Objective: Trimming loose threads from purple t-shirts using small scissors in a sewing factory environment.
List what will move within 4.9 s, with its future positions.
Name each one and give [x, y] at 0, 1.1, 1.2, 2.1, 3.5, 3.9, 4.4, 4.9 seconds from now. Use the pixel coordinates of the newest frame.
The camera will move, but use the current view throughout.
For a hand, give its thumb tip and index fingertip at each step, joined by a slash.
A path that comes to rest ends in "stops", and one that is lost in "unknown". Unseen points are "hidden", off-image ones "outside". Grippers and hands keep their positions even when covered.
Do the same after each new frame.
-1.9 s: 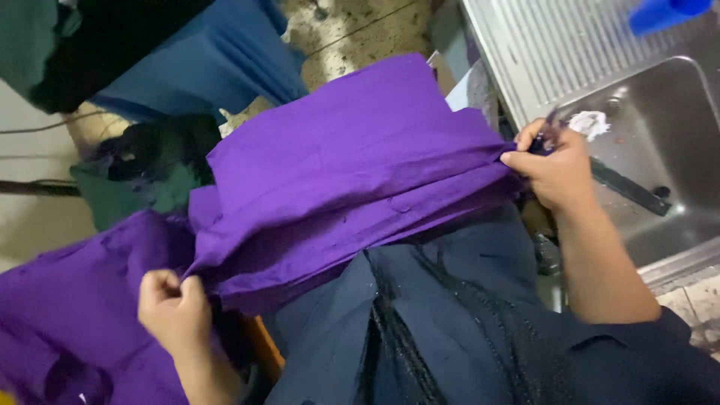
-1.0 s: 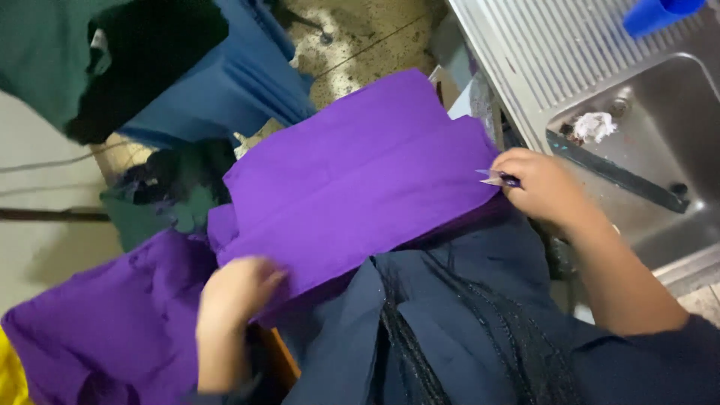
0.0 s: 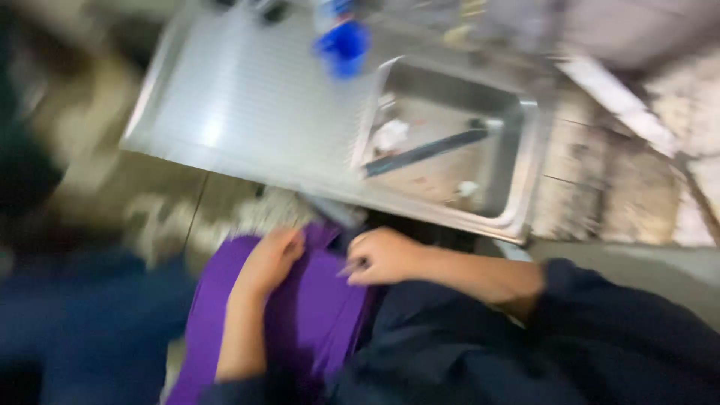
purple t-shirt: [295, 309] [215, 346] [219, 355] [230, 366] outside outside outside [223, 384]
small blue-handled thread snips: [354, 267] [347, 250] [346, 252] [247, 216] [270, 314] [267, 305] [262, 314] [281, 263]
left hand: [302, 247]/[300, 248] [345, 305]/[309, 263] [368, 346]/[338, 283] [390, 333]/[383, 298] [266, 355]/[225, 340] [259, 355]/[254, 353] [254, 355]/[229, 347] outside
right hand: [349, 279]/[353, 270] [351, 262]/[346, 260] [353, 263]/[347, 264] [239, 234]/[243, 225] [262, 340]/[257, 326] [253, 315]/[260, 322] [243, 333]/[252, 322] [262, 263]/[268, 276]

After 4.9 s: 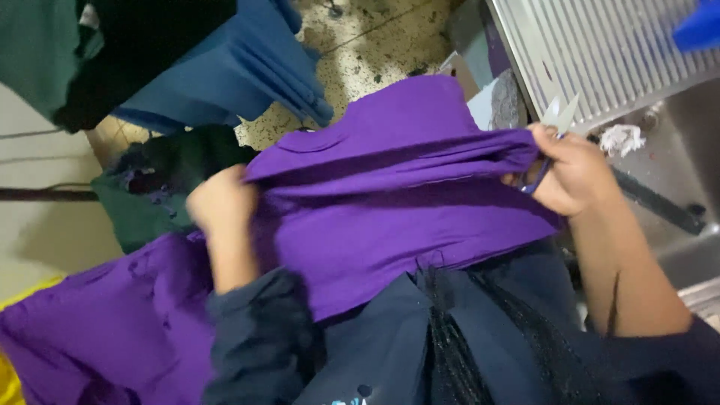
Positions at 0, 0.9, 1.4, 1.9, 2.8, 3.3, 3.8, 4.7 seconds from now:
purple t-shirt: [388, 186] [370, 210] [348, 206] [349, 208] [359, 202] [357, 206] [354, 209] [358, 205]
small blue-handled thread snips: [548, 144] [373, 235] [281, 282] [292, 274] [283, 280] [289, 279] [286, 283] [300, 287]
left hand: [242, 190]/[251, 191] [225, 279]/[225, 272] [285, 295]/[252, 267] [278, 291]/[235, 266] [272, 299]/[260, 300] [286, 299]/[272, 301] [277, 306]/[265, 305] [261, 297]/[256, 301]
right hand: [530, 128]/[519, 143] [465, 174]/[464, 167] [267, 286]/[262, 286] [272, 295]/[265, 278] [283, 290]/[274, 268] [297, 288]/[296, 273] [298, 291]/[288, 274] [288, 300]/[285, 277]

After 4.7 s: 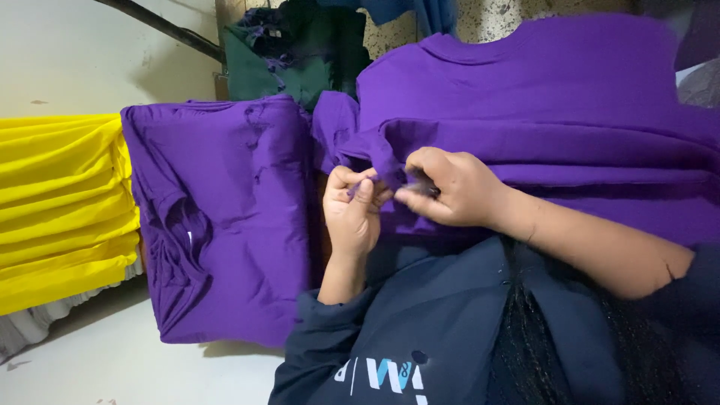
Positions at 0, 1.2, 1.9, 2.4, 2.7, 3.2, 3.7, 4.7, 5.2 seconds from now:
purple t-shirt: [523, 121] [519, 122] [515, 124] [510, 132] [509, 134] [501, 128] [501, 126] [503, 130] [505, 133]
small blue-handled thread snips: [419, 183] [423, 165] [425, 164] [415, 171] [421, 175] [413, 173] [432, 158] [439, 164] [435, 172]
left hand: [368, 181]/[361, 183] [386, 169]/[385, 169] [382, 170]/[388, 176] [385, 176]/[390, 186] [380, 176]/[386, 187] [372, 175]/[375, 186] [372, 172]/[369, 168] [381, 179]/[377, 173] [404, 177]/[402, 177]
right hand: [401, 191]/[408, 168] [405, 175]/[408, 184] [433, 179]/[428, 155] [428, 187]/[438, 179] [433, 198]/[442, 179] [426, 192]/[432, 174] [424, 174]/[429, 154] [418, 172]/[426, 178] [421, 181]/[423, 188]

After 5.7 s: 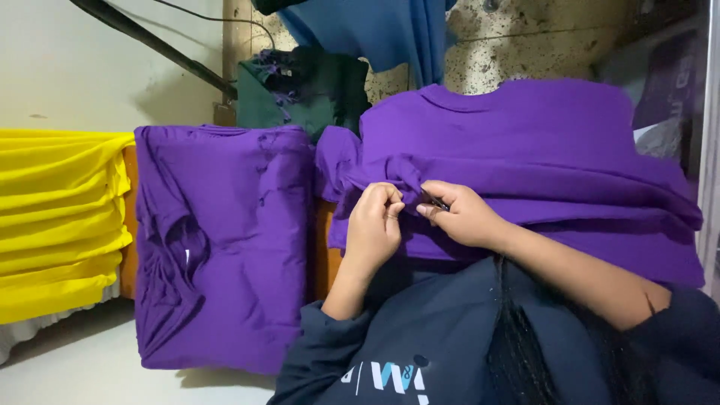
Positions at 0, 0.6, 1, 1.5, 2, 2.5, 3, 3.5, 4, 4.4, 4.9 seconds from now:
purple t-shirt: [501, 169] [500, 169] [494, 168] [495, 168] [497, 167] [496, 167] [502, 168] [520, 183] [511, 183] [524, 178] [533, 176]
small blue-handled thread snips: [434, 201] [428, 199] [424, 209] [423, 213] [438, 188] [442, 188] [644, 177] outside outside outside outside
left hand: [402, 199]/[395, 207] [402, 200]/[399, 208] [401, 200]/[398, 208] [403, 199]/[400, 208] [358, 180]/[358, 189] [429, 211]/[404, 190] [353, 204]/[354, 203] [325, 208]/[335, 195] [580, 273]/[609, 247] [695, 259]/[706, 244] [654, 246]/[648, 232]
right hand: [423, 209]/[420, 209] [432, 212]/[426, 187] [435, 216]/[444, 213] [431, 216]/[439, 215] [424, 199]/[423, 203] [425, 193]/[429, 200] [612, 187]/[633, 158] outside outside outside [705, 227]/outside

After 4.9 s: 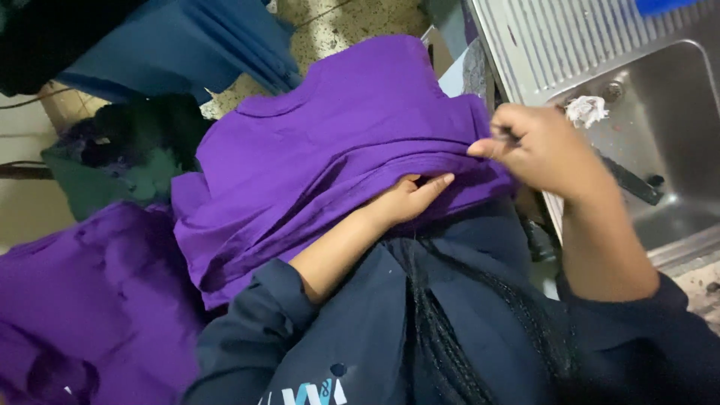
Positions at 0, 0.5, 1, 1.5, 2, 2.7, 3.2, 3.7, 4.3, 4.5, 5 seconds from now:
purple t-shirt: [338, 158] [342, 154] [343, 156] [337, 157] [333, 158] [328, 160] [327, 161] [322, 164] [315, 170] stops
small blue-handled thread snips: [506, 136] [490, 153] [472, 163] [458, 168] [443, 171] [426, 179] [414, 185] [406, 186] [391, 195] [385, 198] [372, 203]
left hand: [450, 177]/[450, 164] [446, 170]/[454, 185] [442, 173]/[447, 185] [434, 178]/[436, 190] [449, 181]/[446, 171] [407, 196]/[402, 218] [404, 197]/[398, 217] [408, 198]/[412, 205] [407, 214]/[410, 201] [402, 219]/[406, 199] [371, 218]/[379, 221]
right hand: [468, 149]/[508, 151] [490, 169]/[486, 146] [460, 181]/[471, 160] [444, 180]/[458, 159] [429, 182]/[447, 167] [415, 195]/[426, 170] [405, 198]/[418, 177] [397, 201]/[411, 181] [381, 210]/[398, 194] [376, 208]/[391, 198] [362, 213]/[378, 202]

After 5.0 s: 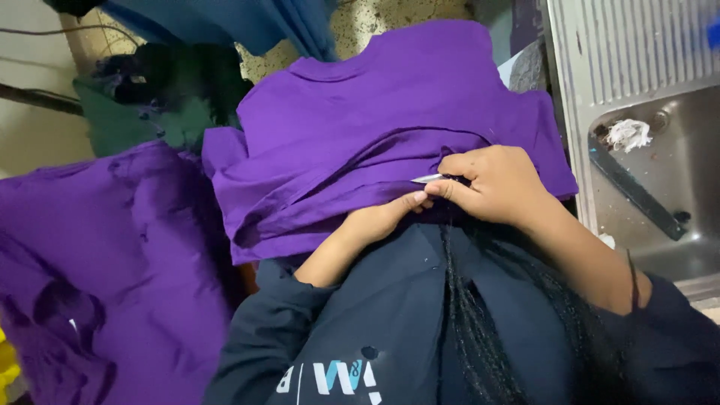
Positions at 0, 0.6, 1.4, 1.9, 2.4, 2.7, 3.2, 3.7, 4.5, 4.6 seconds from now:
purple t-shirt: [377, 137] [374, 142] [366, 142] [365, 142] [364, 143] [366, 143] [377, 143] [407, 147] [419, 135] [423, 126]
small blue-handled thread snips: [439, 178] [414, 187] [397, 189] [390, 191] [382, 195] [380, 188] [520, 153] [585, 140] [614, 151] [617, 159]
left hand: [429, 195]/[432, 200] [432, 199]/[432, 190] [382, 197]/[387, 194] [385, 205]/[385, 192] [389, 198]/[391, 189] [389, 208]/[390, 190] [255, 226]/[256, 200] [193, 223]/[203, 204] [565, 146]/[552, 154] [568, 138]/[558, 150]
right hand: [429, 186]/[443, 179] [402, 204]/[418, 181] [387, 206]/[400, 183] [381, 205]/[396, 187] [371, 207]/[389, 194] [369, 196]/[383, 191] [512, 166]/[516, 152] [580, 155]/[574, 145] [598, 165]/[623, 127] [609, 174]/[620, 151]

